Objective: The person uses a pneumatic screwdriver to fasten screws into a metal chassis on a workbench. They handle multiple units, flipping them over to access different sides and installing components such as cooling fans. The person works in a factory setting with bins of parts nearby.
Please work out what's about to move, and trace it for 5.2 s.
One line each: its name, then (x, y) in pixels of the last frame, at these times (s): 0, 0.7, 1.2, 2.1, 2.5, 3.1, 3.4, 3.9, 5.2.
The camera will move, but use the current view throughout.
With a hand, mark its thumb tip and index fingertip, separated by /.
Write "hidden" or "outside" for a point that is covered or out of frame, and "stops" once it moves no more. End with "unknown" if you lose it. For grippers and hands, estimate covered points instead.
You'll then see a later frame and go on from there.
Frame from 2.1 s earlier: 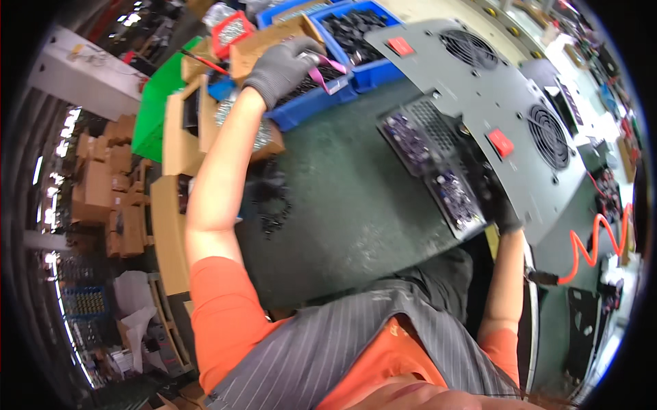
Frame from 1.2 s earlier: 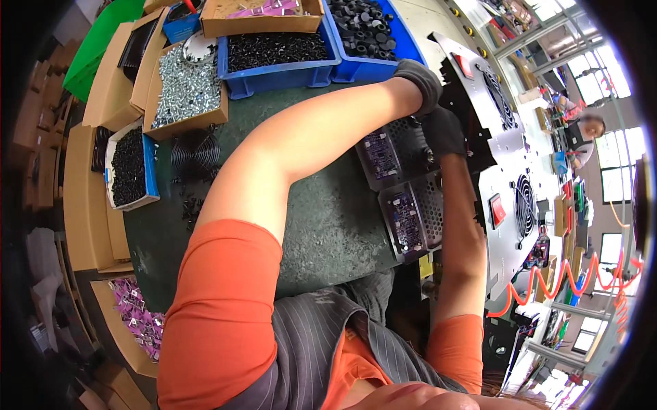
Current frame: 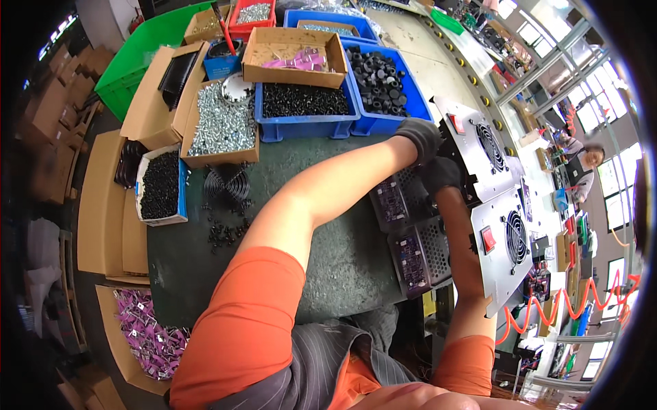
gray metal chassis with fan and red switch: (462, 162) (467, 161) (469, 161) (443, 155) (443, 155) (443, 155) (443, 155) (456, 147) (508, 155)
gray metal chassis with fan and red switch: (487, 246) (487, 246) (487, 246) (467, 239) (472, 230) (468, 226) (459, 219) (458, 214) (516, 200)
dark green conveyor pallet: hidden hidden hidden (514, 289) (514, 289) (514, 289) (514, 289) (514, 289) (531, 257)
left hand: (425, 153)/(430, 145) (428, 150)/(430, 147) (421, 146)/(419, 137) (455, 213)/(460, 200) (455, 206)/(454, 197) (452, 206)/(456, 195) (442, 209)/(447, 193) (483, 183)/(483, 183) (393, 207)/(402, 186)
right hand: (422, 167)/(430, 171) (423, 171)/(431, 170) (422, 169)/(434, 167) (459, 253)/(459, 244) (453, 222)/(456, 214) (456, 226)/(459, 220) (447, 223)/(451, 220) (421, 268)/(425, 263) (458, 295)/(468, 277)

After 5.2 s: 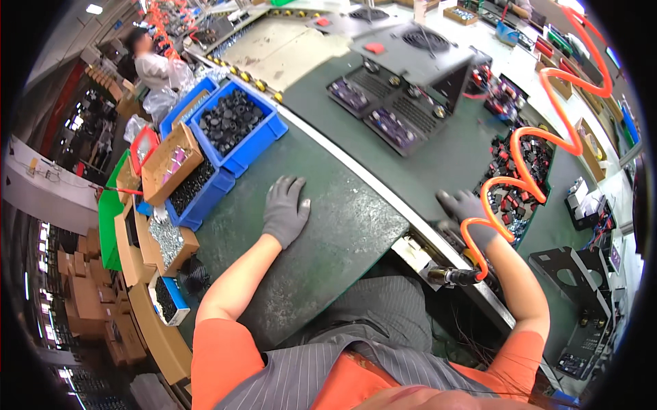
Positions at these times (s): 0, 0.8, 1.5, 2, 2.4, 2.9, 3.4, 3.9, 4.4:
bare dark metal chassis: (577, 302) (577, 302) (577, 302) (577, 302) (577, 302) (566, 274) (554, 252) (463, 138) (426, 124)
dark green conveyor pallet: (426, 138) (246, 67) (246, 67) (246, 67) (246, 67) (246, 67) hidden hidden hidden
dark green conveyor pallet: (560, 256) (560, 256) (560, 256) (569, 261) (566, 268) (534, 241) (488, 205) (441, 145) (416, 143)
left hand: (305, 201)/(299, 179) (304, 197)/(301, 178) (300, 194)/(296, 177) (300, 192)/(299, 178) (298, 192)/(298, 178) (297, 188)/(297, 177) (289, 187)/(290, 173) (383, 182)/(377, 156) (384, 185)/(377, 155)
right hand: (445, 222)/(443, 195) (444, 153)/(455, 132) (438, 173)/(441, 166) (527, 264)/(528, 258) (529, 279)/(537, 276) (478, 219)/(489, 213) (481, 292)/(477, 284) (506, 274)/(506, 268) (512, 222)/(509, 216)

